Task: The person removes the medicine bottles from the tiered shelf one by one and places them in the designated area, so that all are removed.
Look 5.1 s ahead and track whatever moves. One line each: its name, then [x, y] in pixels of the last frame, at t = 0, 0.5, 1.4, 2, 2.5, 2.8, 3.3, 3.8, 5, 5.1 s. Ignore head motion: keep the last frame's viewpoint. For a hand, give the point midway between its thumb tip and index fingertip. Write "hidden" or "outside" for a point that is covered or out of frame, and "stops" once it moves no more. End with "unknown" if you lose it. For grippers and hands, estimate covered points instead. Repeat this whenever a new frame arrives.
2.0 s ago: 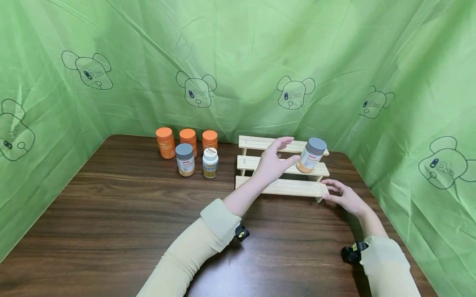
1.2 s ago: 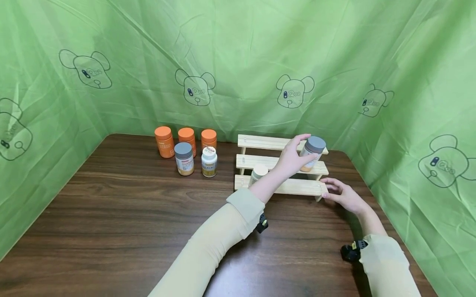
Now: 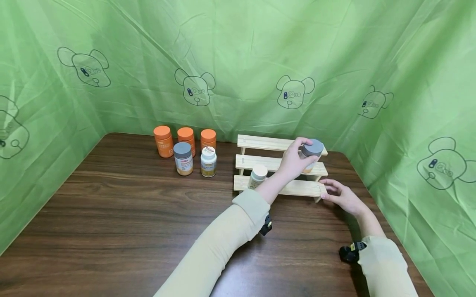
gray-capped supplement bottle: [311, 155] [310, 157] [309, 160] [308, 163] [300, 165] [293, 164] [279, 162] [262, 163] [217, 170] [214, 170]
left hand: [316, 150] [314, 151] [317, 153] [315, 151] [308, 152] [302, 152] [287, 149] [267, 150] [217, 161] [214, 161]

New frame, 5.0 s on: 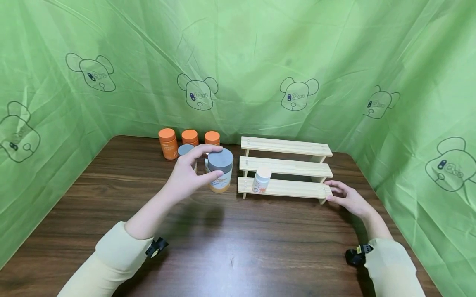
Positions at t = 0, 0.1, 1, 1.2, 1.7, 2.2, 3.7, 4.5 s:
gray-capped supplement bottle: [220, 171] [217, 171] [188, 170] [182, 169] [169, 165] [164, 161] stops
left hand: [220, 162] [217, 162] [184, 160] [177, 159] [164, 154] [160, 152] [160, 145] [186, 143]

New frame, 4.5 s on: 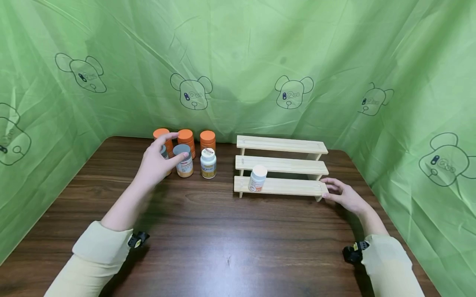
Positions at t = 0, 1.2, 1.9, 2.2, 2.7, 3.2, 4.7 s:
small white bottle with orange-marked label: [257, 179] [257, 179] [257, 179] [257, 179] [257, 179] [257, 179] [239, 182]
left hand: [180, 143] [232, 152] [255, 162] [260, 166] [262, 170] [261, 173] [243, 174]

